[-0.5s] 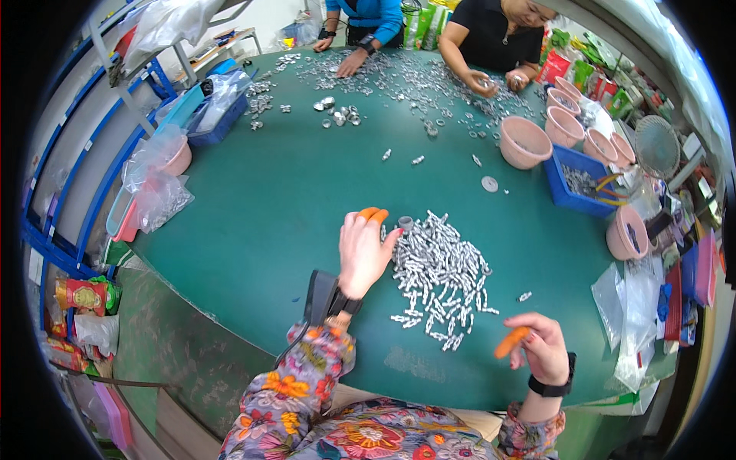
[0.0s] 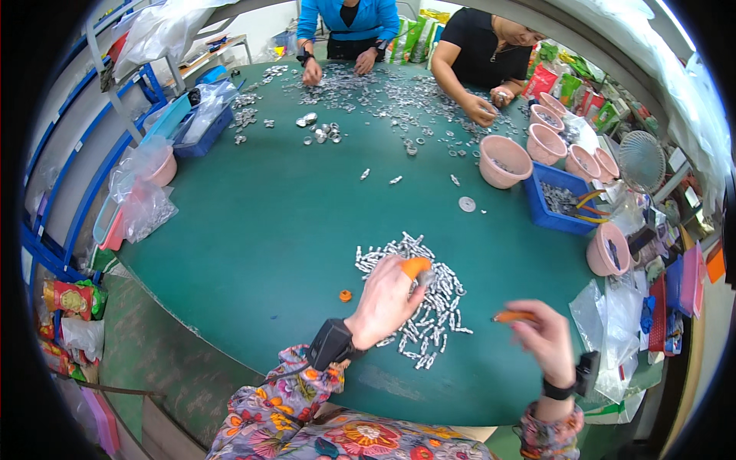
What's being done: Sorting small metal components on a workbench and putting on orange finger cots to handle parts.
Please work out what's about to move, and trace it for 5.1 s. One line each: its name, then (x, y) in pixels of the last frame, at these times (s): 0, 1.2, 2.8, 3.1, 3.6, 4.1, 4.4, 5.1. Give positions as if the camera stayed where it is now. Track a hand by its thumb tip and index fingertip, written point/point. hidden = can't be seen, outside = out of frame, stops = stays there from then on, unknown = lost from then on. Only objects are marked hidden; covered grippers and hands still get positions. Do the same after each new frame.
small silver metal ring: hidden hidden (403, 341) (389, 337) (384, 335) (383, 331) (380, 328) (265, 241)
left hand: (418, 286)/(421, 264) (351, 346)/(339, 319) (403, 352)/(408, 327) (391, 343)/(390, 324) (383, 336)/(382, 319) (385, 336)/(387, 316) (380, 327)/(393, 319) (275, 244)/(269, 236)
right hand: (512, 328)/(511, 305) (555, 197)/(551, 198) (417, 350)/(416, 338) (405, 344)/(403, 327) (397, 343)/(402, 320) (401, 335)/(408, 308) (401, 336)/(402, 304) (485, 328)/(486, 307)

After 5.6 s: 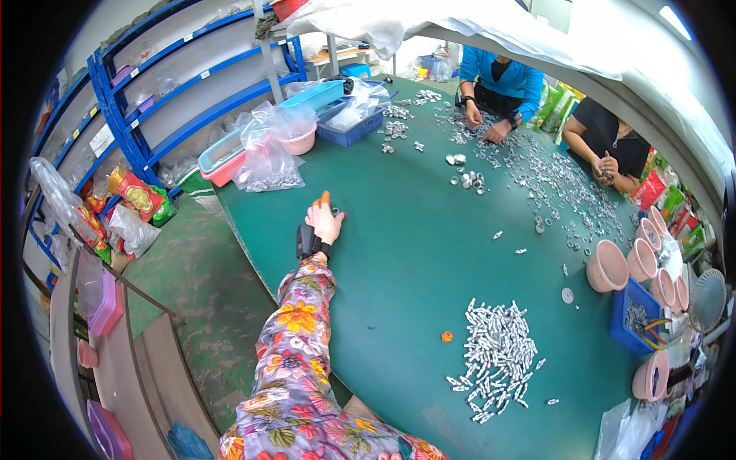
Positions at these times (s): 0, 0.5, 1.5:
small silver metal ring: (335, 210) (353, 217) (353, 217)
left hand: (340, 212)/(329, 200) (466, 391)/(476, 386) (458, 350)/(460, 342)
right hand: outside (559, 406)/(570, 393) (522, 414)/(525, 405)

